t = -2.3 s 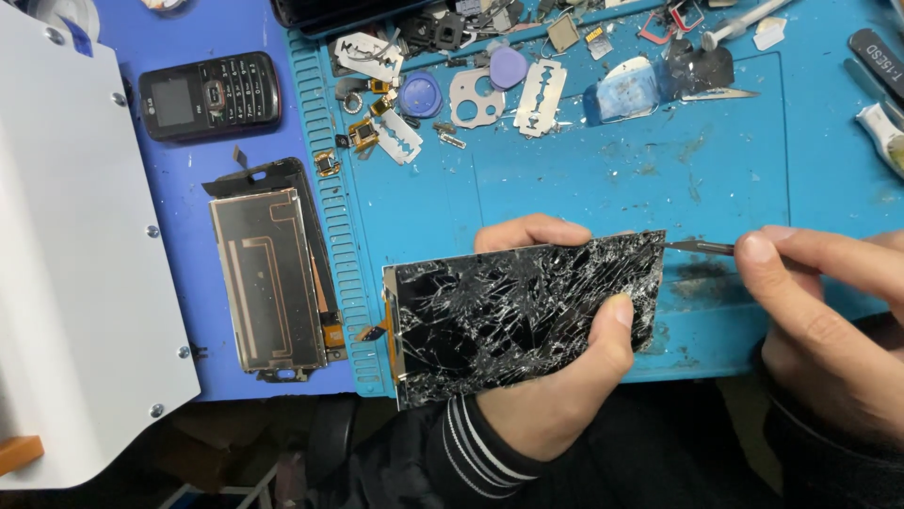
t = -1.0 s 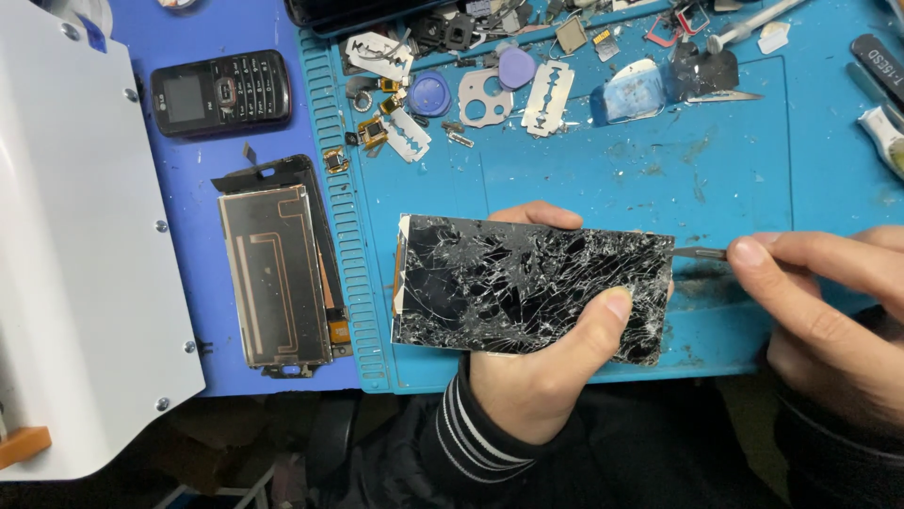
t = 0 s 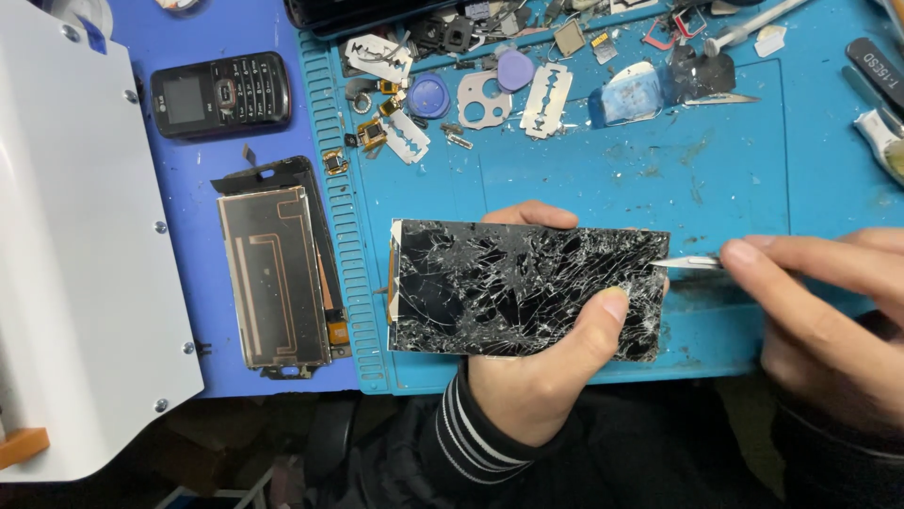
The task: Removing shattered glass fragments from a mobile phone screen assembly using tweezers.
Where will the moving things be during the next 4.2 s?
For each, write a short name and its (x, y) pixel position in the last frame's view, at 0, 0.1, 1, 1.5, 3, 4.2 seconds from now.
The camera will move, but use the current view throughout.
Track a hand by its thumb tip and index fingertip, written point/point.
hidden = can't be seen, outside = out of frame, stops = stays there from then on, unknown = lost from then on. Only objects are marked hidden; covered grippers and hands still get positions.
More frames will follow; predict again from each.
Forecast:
metal scalpel knife: (710, 263) (716, 246) (712, 268) (734, 261) (681, 246) (682, 243)
left hand: (609, 304)/(571, 222) (607, 301)/(570, 221) (603, 302)/(554, 218) (610, 308)/(564, 222) (610, 326)/(566, 233) (608, 327)/(565, 234)
right hand: (775, 299)/(731, 258) (791, 279)/(737, 238) (788, 293)/(731, 261) (791, 280)/(759, 256) (706, 257)/(705, 249) (711, 267)/(710, 245)

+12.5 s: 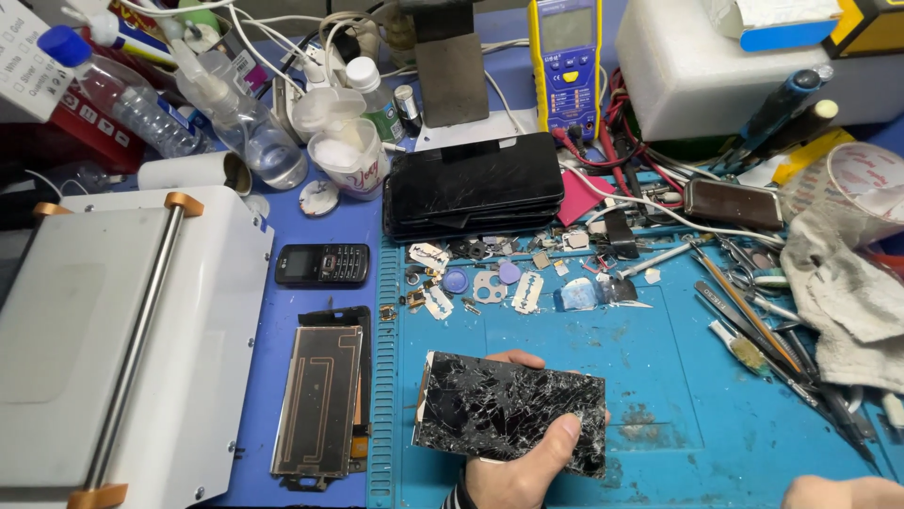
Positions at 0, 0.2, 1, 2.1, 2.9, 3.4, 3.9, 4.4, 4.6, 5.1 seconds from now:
shattered black phone screen: (511, 414) (515, 415) (506, 410) (508, 415) (512, 402) (521, 410) (517, 412) (522, 427) (525, 429) (515, 427)
metal scalpel knife: hidden hidden (650, 409) (643, 405) (658, 409) (663, 411) (714, 422) (647, 421) stops
left hand: (563, 424)/(534, 363) (568, 424)/(540, 360) (564, 420)/(526, 356) (567, 424)/(533, 360) (574, 412)/(535, 350) (579, 430)/(549, 362) (580, 426)/(546, 364) (579, 437)/(556, 376) (580, 444)/(556, 381) (574, 432)/(534, 369)

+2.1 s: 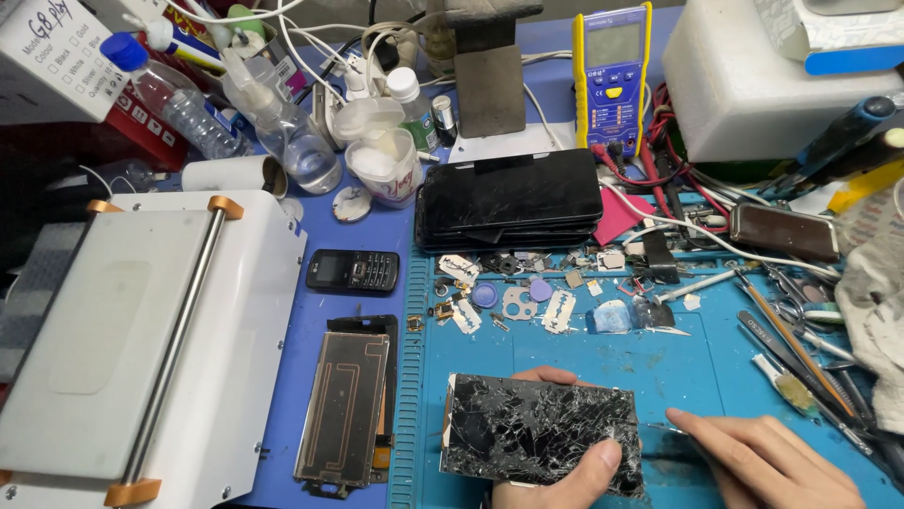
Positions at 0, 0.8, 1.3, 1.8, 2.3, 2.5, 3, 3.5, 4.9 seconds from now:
shattered black phone screen: (541, 436) (545, 423) (555, 432) (551, 435) (556, 450) (558, 452) (549, 450) (549, 447) (553, 443)
metal scalpel knife: (678, 430) (697, 438) (702, 440) (759, 456) (684, 448) (688, 446) (689, 449) (695, 414) (694, 431)
left hand: (604, 450)/(567, 380) (612, 439)/(570, 370) (617, 457)/(585, 384) (618, 453)/(582, 385) (616, 465)/(592, 399) (616, 472)/(592, 404) (612, 460)/(569, 390) (613, 459)/(569, 389) (615, 466)/(580, 394)
right hand: (715, 465)/(672, 416) (711, 445)/(695, 413) (715, 449)/(696, 413) (731, 454)/(717, 406) (655, 449)/(650, 441) (665, 449)/(657, 446) (668, 462)/(654, 434) (701, 462)/(697, 397) (714, 451)/(698, 418)

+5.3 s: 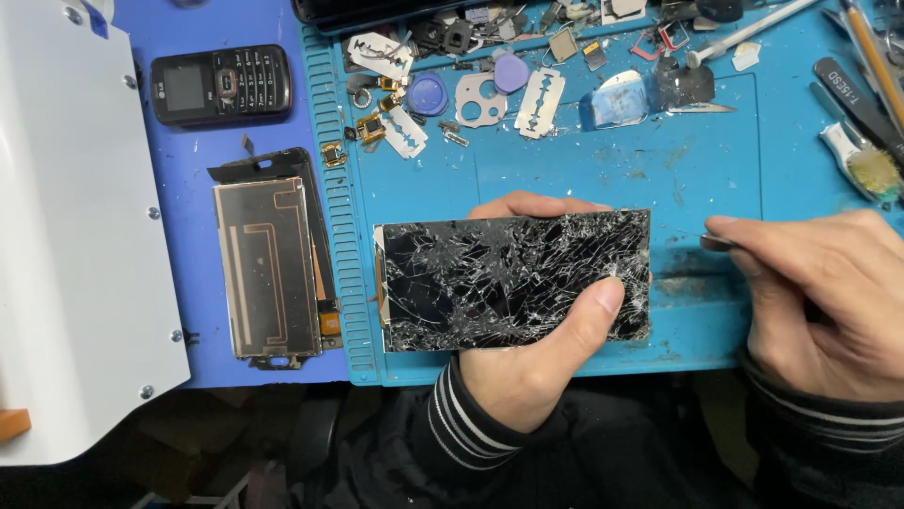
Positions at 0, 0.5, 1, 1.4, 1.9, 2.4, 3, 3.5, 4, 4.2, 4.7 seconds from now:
shattered black phone screen: (514, 280) (514, 281) (515, 280) (515, 284) (513, 284) (509, 287) (524, 306) (509, 290) (528, 303) (509, 293) (512, 302)
metal scalpel knife: (726, 242) (695, 243) (705, 240) (700, 241) (700, 250) (690, 247) (682, 217) (693, 248) (689, 226) (707, 217) (655, 235)
left hand: (606, 298)/(558, 209) (605, 296)/(558, 206) (608, 292)/(558, 204) (607, 296)/(562, 206) (609, 295)/(560, 207) (611, 291)/(561, 209) (623, 307)/(572, 228) (605, 292)/(554, 213) (623, 310)/(575, 223) (596, 295)/(548, 213) (599, 308)/(552, 223)
right hand: (724, 245)/(721, 226) (745, 270)/(700, 226) (724, 252)/(727, 228) (725, 255)/(715, 235) (744, 271)/(717, 246) (742, 282)/(709, 251) (728, 247)/(703, 226) (747, 283)/(713, 252) (734, 269)/(706, 235) (728, 265)/(734, 224) (691, 305)/(665, 255)

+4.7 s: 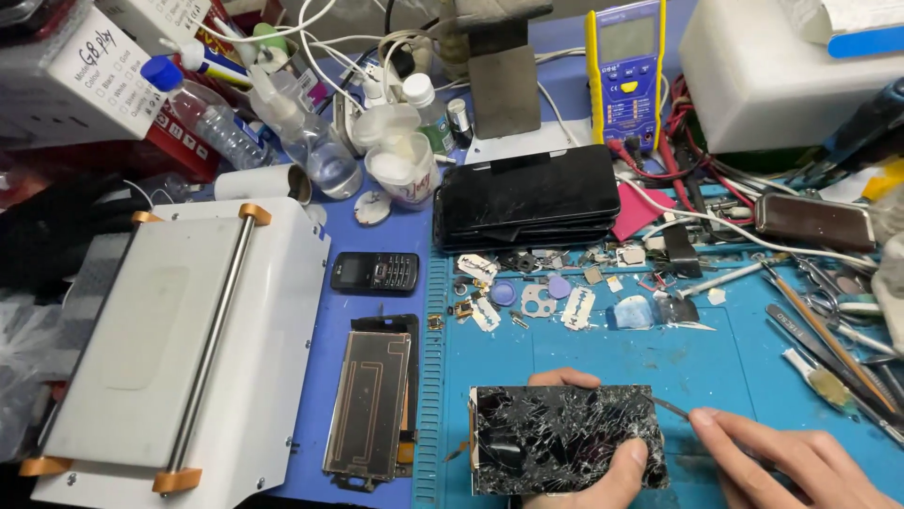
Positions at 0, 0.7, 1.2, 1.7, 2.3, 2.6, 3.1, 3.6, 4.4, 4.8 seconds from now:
shattered black phone screen: (566, 438) (569, 420) (583, 435) (575, 429) (570, 423) (572, 430) (585, 436) (575, 432) (582, 429) (583, 430)
metal scalpel knife: (684, 413) (697, 411) (708, 402) (700, 414) (704, 416) (698, 416) (699, 403) (699, 419) (717, 418) (709, 422)
left hand: (629, 451)/(594, 385) (636, 429)/(596, 370) (654, 452)/(611, 387) (646, 440)/(605, 376) (639, 438)/(598, 374) (643, 441)/(600, 378) (653, 453)/(612, 385) (645, 448)/(602, 381) (649, 449)/(612, 380) (650, 449)/(614, 382)
right hand: (727, 485)/(692, 430) (742, 456)/(710, 417) (745, 439)/(723, 407) (751, 463)/(711, 419) (749, 442)/(720, 415) (744, 452)/(711, 419) (734, 444)/(710, 409) (741, 460)/(710, 422) (755, 441)/(734, 420) (751, 447)/(726, 427)

